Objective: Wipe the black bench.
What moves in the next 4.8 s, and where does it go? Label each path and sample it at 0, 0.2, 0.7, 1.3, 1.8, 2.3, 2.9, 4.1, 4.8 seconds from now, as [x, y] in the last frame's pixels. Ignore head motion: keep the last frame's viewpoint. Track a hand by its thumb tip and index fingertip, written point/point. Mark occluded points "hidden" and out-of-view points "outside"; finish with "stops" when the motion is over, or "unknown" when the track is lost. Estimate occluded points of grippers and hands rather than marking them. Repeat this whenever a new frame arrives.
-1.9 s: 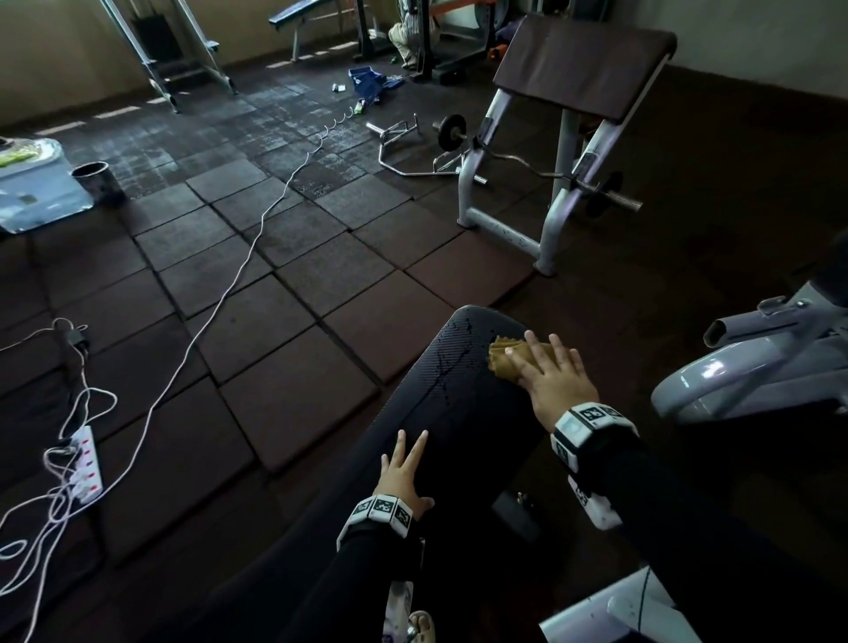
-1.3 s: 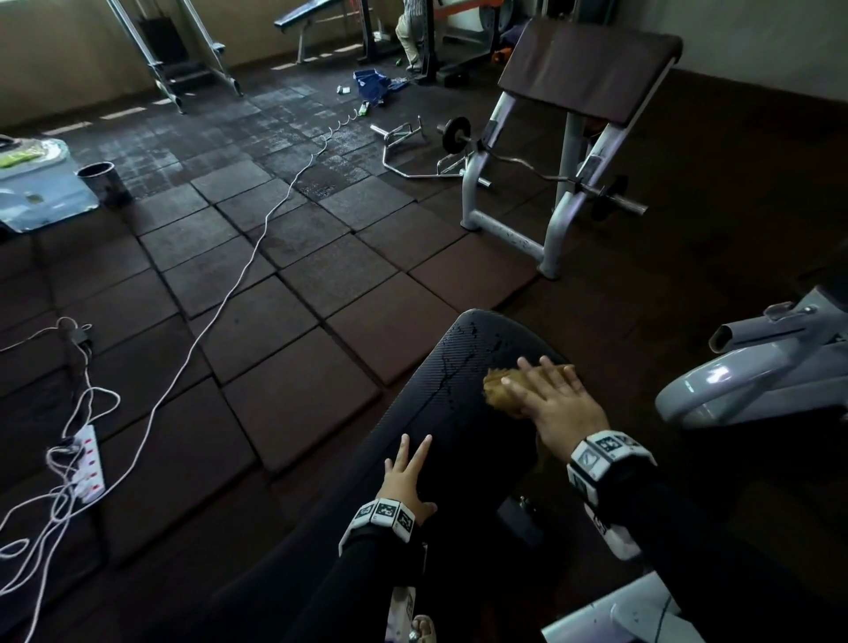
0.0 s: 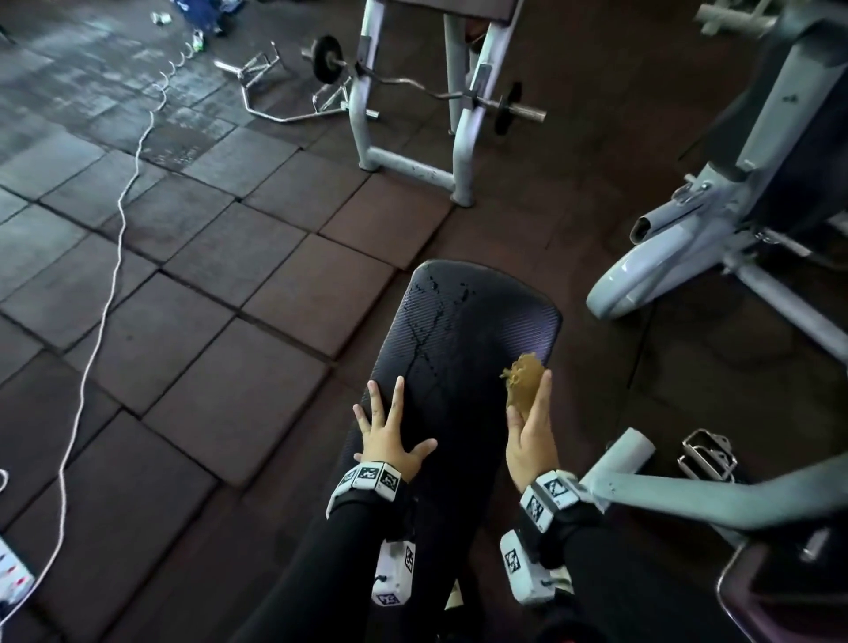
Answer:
yellow-brown cleaning cloth: [523, 382] [553, 316] [533, 384] [517, 285] [481, 269] [448, 285] [457, 271] [420, 328] [425, 287]
left hand: [431, 447]/[401, 378] [432, 446]/[402, 378] [432, 449]/[402, 379] [431, 448]/[401, 380] [428, 451]/[400, 382] [430, 452]/[384, 386] [431, 451]/[376, 390] [428, 437]/[378, 385] [440, 295]/[407, 274]
right hand: [510, 406]/[548, 370] [546, 330]/[577, 299] [519, 397]/[551, 368] [515, 288]/[528, 287] [479, 280]/[489, 264] [413, 304]/[413, 263] [453, 284]/[443, 248] [425, 332]/[420, 289] [501, 308]/[518, 269]

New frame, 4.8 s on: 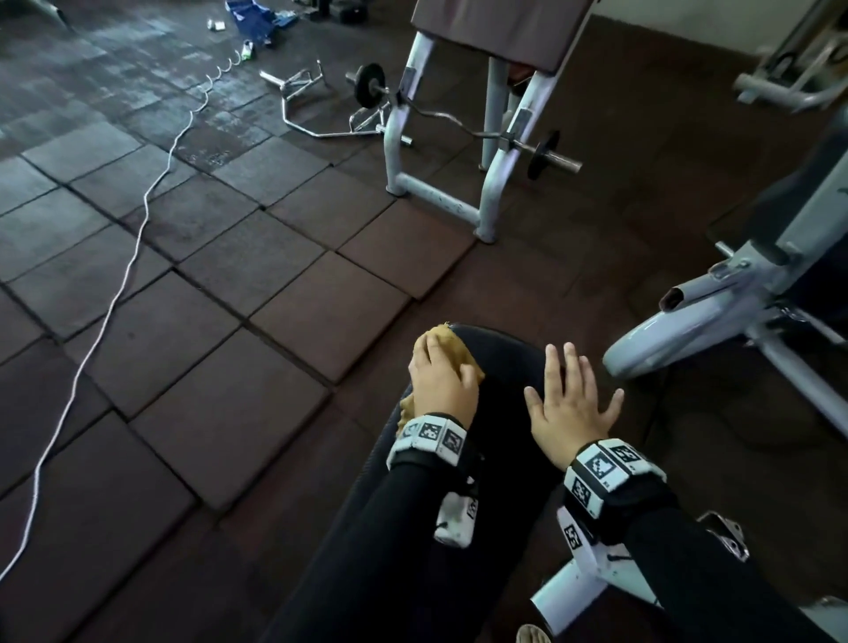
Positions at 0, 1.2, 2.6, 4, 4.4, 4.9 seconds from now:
yellow-brown cleaning cloth: [449, 351] [395, 446] [417, 431] [418, 542] [451, 591] [434, 546]
left hand: [464, 363]/[431, 334] [401, 426]/[399, 398] [443, 442]/[437, 401] [444, 530]/[409, 501] [479, 612]/[448, 573] [458, 527]/[422, 496]
right hand: [529, 387]/[552, 346] [530, 389]/[554, 348] [531, 388]/[556, 350] [532, 406]/[552, 351] stops

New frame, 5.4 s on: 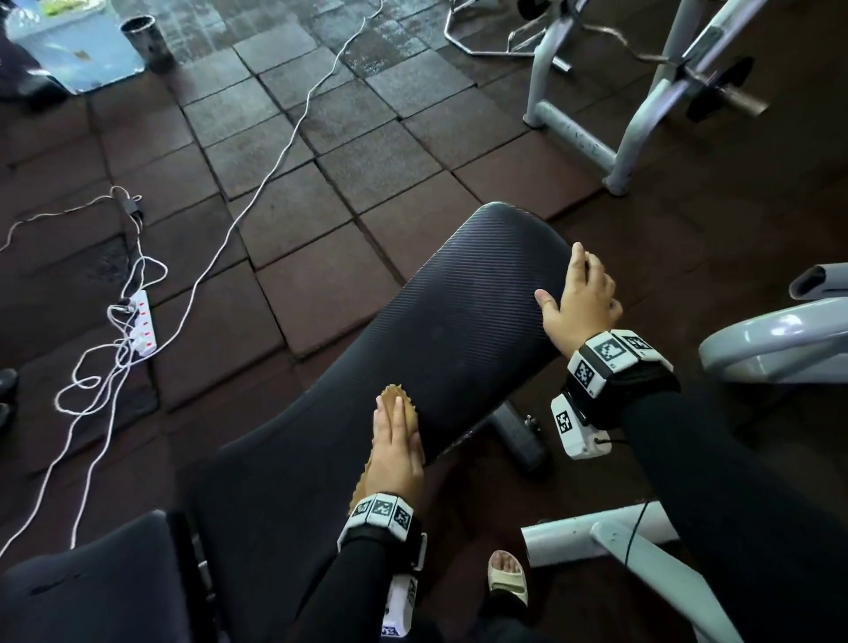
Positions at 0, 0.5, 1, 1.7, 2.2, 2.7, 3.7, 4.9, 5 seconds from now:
yellow-brown cleaning cloth: [390, 424] [432, 395] [415, 418] [461, 418] [435, 448] [450, 435] [315, 484] [363, 441] [356, 428]
left hand: [415, 433]/[396, 394] [434, 421]/[427, 369] [349, 465]/[359, 424] [348, 493]/[347, 426] [348, 492]/[351, 428] [349, 491]/[347, 431] [287, 536]/[251, 507] stops
right hand: [541, 290]/[580, 245] [509, 366]/[545, 329] [425, 417]/[445, 376] [479, 415]/[518, 401] [424, 432]/[481, 419] [436, 440]/[472, 418] [314, 511]/[295, 481] [356, 436]/[353, 401] [345, 420]/[348, 383]

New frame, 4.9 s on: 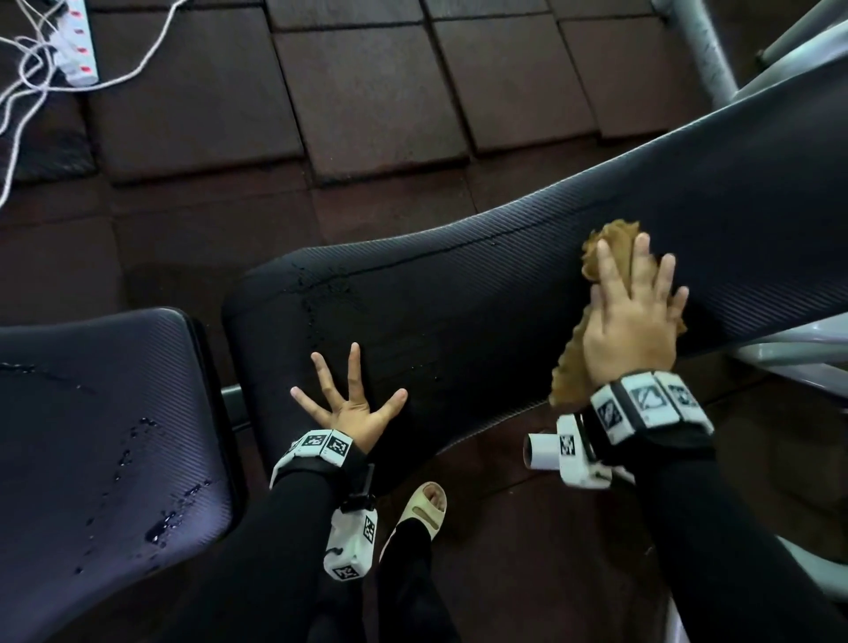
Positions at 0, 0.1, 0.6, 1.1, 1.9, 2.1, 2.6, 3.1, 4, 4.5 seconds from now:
yellow-brown cleaning cloth: [603, 302] [592, 282] [633, 208] [584, 181] [545, 192] [433, 251] [490, 217] [452, 349] [449, 387] [329, 448]
left hand: [411, 391]/[359, 341] [411, 391]/[359, 341] [411, 392]/[361, 342] [409, 394]/[361, 345] [409, 392]/[361, 344] [408, 392]/[360, 344] [407, 394]/[359, 344] [408, 392]/[358, 345] [482, 394]/[432, 363] [324, 435]/[282, 436]
right hand: [596, 292]/[606, 243] [579, 265]/[606, 213] [676, 211]/[670, 125] [544, 218]/[567, 161] [521, 233]/[516, 165] [428, 300]/[403, 233] [476, 254]/[463, 196] [443, 401]/[426, 351] [484, 344]/[485, 305] [485, 342]/[487, 304]

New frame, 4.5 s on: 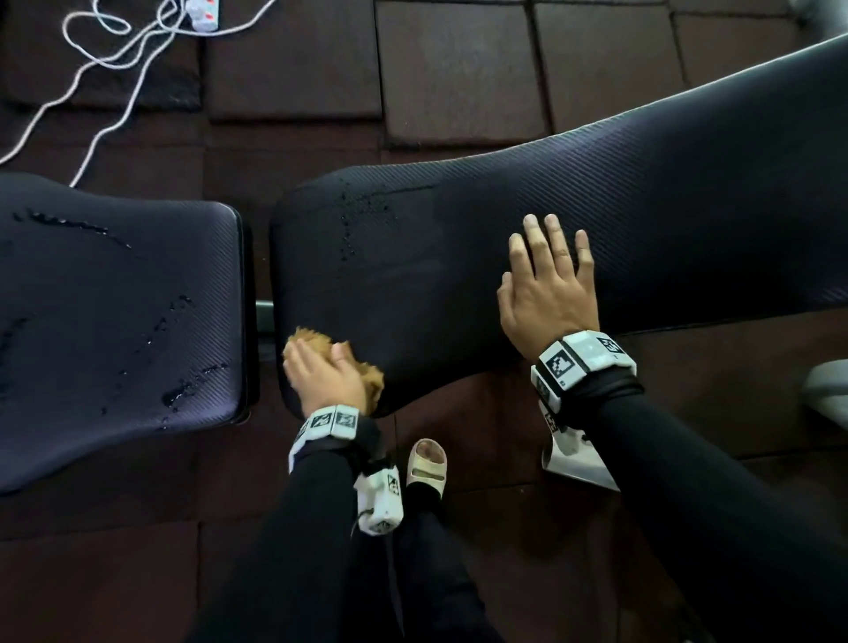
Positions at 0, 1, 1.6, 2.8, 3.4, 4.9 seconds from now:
yellow-brown cleaning cloth: [338, 363] [326, 384] [373, 330] [357, 221] [400, 242] [280, 247]
left hand: [336, 347]/[298, 341] [330, 374]/[297, 379] [383, 315]/[345, 301] [380, 216]/[352, 190] [433, 256]/[421, 213] [287, 247]/[269, 236]

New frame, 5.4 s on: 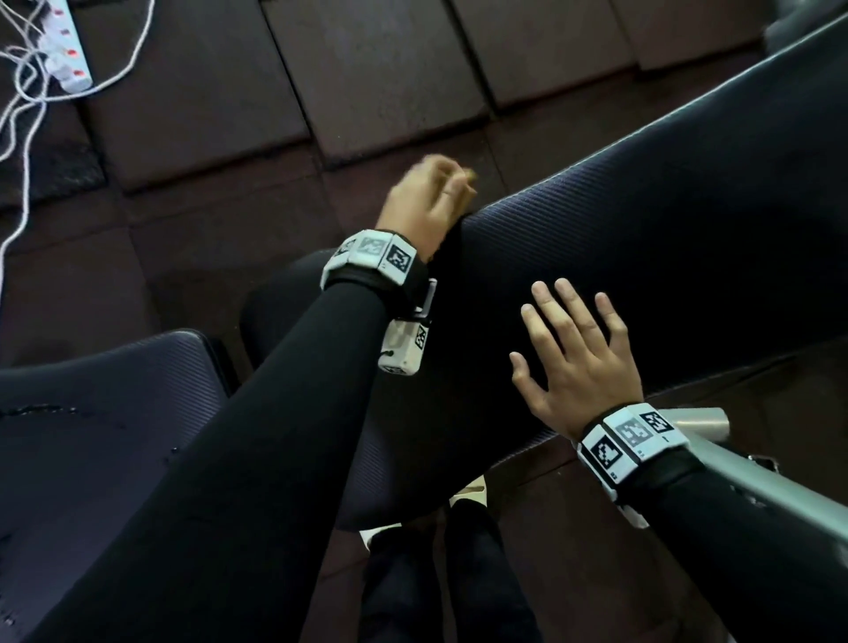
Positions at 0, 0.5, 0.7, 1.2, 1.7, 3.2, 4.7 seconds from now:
yellow-brown cleaning cloth: [468, 178] hidden hidden hidden [257, 295] [422, 413] [582, 421]
left hand: [456, 178]/[454, 172] [396, 221]/[402, 219] [358, 228]/[360, 231] [354, 229]/[359, 231] [255, 271]/[250, 272] [464, 444]/[446, 396] [350, 466]/[330, 425]
right hand: [519, 345]/[532, 299] [519, 346]/[532, 300] [517, 346]/[530, 302] [518, 347]/[532, 302] [518, 349]/[533, 302] [518, 350]/[534, 303] [566, 414]/[639, 401]

